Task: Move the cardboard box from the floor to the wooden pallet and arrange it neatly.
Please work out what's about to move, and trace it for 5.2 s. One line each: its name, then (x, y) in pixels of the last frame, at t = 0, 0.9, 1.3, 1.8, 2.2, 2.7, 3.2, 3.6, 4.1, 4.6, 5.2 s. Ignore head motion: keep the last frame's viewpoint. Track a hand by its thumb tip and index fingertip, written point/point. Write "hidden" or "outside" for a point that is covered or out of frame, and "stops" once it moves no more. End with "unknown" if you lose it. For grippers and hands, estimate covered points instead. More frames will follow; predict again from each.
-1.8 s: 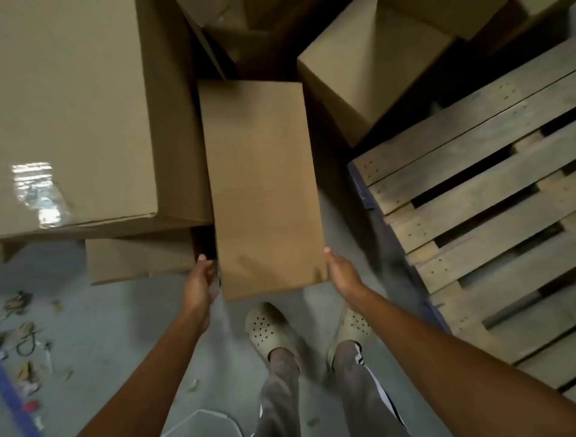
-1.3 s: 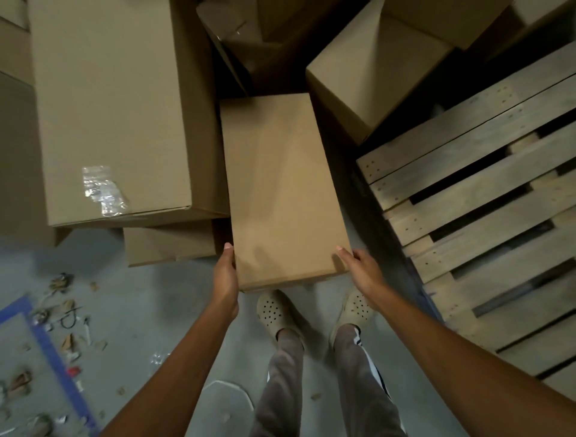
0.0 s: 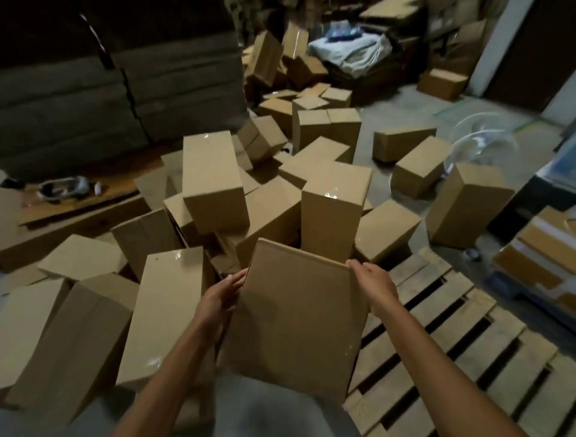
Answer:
brown cardboard box with shiny taped seam: (295, 320) (341, 284) (336, 283) (394, 233) (470, 226) (467, 247) (442, 243) (429, 264) (422, 272) (427, 264) (422, 260)
left hand: (232, 277)/(247, 271) (273, 278)/(283, 252) (280, 264)/(299, 295) (318, 206)/(329, 211) (438, 145)/(435, 154) (459, 190)/(452, 188) (416, 219)/(415, 217) (395, 256)/(398, 254) (386, 271)/(390, 265) (395, 260)/(401, 254) (388, 255)/(394, 251)
right hand: (349, 258)/(352, 272) (387, 230)/(405, 228) (363, 232)/(392, 216) (504, 206)/(507, 228) outside/(575, 223) (557, 236)/(542, 254) (474, 258)/(477, 268) (437, 292)/(442, 294) (420, 304)/(439, 304) (427, 292)/(446, 291) (423, 289)/(441, 287)

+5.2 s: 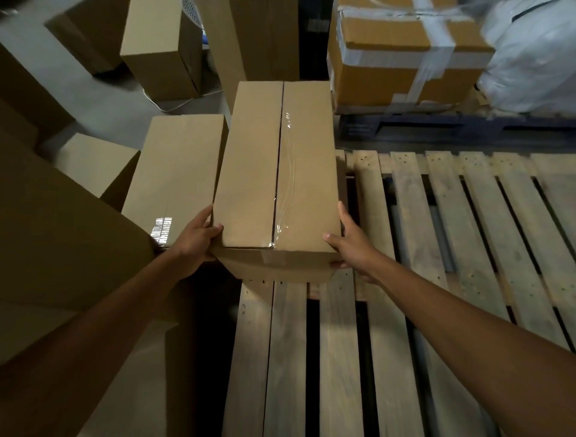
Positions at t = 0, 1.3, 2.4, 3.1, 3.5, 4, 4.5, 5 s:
brown cardboard box with shiny taped seam: (279, 178) (272, 181) (260, 144) stops
brown cardboard box with clear tape: (59, 248) (59, 248) (59, 248) (59, 248) (59, 248) (90, 234) (118, 275) (185, 389)

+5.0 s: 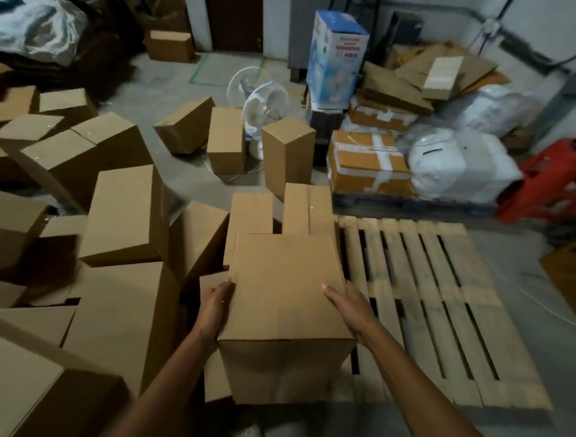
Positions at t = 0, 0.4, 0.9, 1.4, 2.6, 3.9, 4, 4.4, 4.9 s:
brown cardboard box with clear tape: (286, 311) (366, 341) (413, 298) (415, 262) (359, 243) (356, 233) stops
left hand: (230, 277)/(238, 286) (368, 317)/(354, 316) (405, 243)/(391, 282) (411, 210)/(405, 222) (353, 265)/(348, 258) (344, 268)/(334, 250) stops
right hand: (321, 283)/(333, 280) (466, 359)/(466, 343) (539, 339)/(543, 304) (539, 216)/(490, 244) (393, 270)/(390, 269) (366, 271)/(371, 248) (366, 272)/(372, 248) (366, 272)/(371, 252) (368, 273)/(369, 258)

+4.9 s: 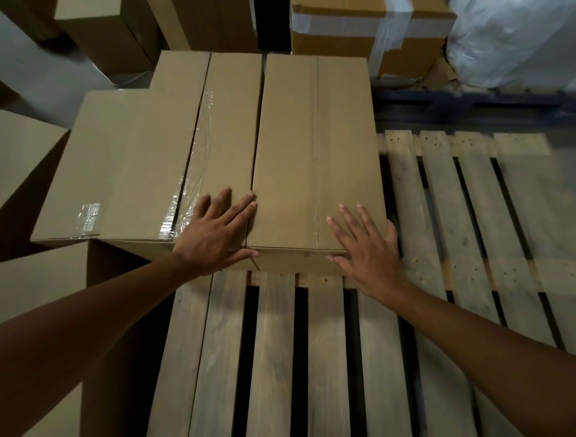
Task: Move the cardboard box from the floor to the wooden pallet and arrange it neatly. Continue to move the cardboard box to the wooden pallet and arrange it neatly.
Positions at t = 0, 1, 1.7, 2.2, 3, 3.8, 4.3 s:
brown cardboard box with clear tape: (315, 160) (305, 154) stops
left hand: (258, 252)/(252, 204) (236, 47)/outside unknown
right hand: (328, 256)/(334, 218) (353, 70)/outside unknown

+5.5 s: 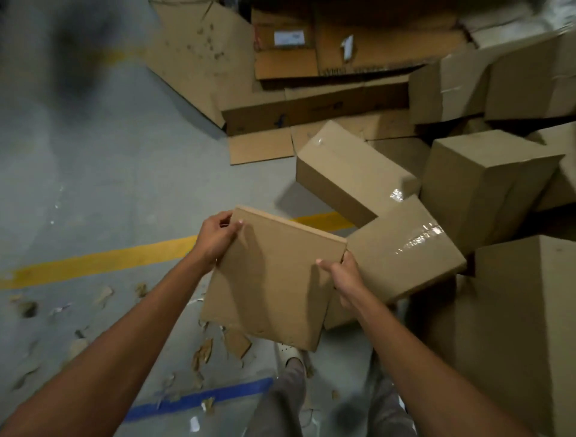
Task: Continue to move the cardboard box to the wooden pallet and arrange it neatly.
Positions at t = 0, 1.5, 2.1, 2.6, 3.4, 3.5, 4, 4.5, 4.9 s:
plain brown cardboard box with thin seam: (275, 278) hidden hidden hidden hidden hidden hidden outside outside

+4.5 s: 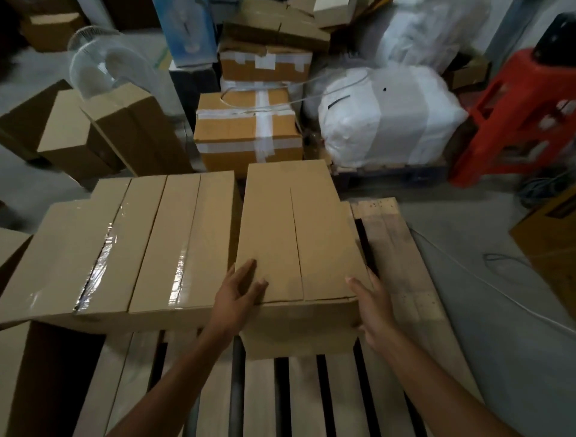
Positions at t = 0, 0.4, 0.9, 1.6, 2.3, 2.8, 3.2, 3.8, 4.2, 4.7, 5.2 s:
plain brown cardboard box with thin seam: (299, 252) (293, 259) (279, 246) (281, 236) (282, 237) (279, 240) stops
left hand: (265, 279)/(254, 257) (267, 307)/(256, 284) (249, 316)/(243, 285) (238, 313)/(227, 278) (237, 307)/(227, 281) (237, 305)/(226, 276) (233, 278)/(220, 242) unknown
right hand: (347, 274)/(361, 264) (329, 299)/(342, 287) (310, 299)/(325, 278) (307, 285)/(320, 265) (306, 284)/(320, 264) (297, 288)/(314, 268) (273, 275)/(293, 242) unknown

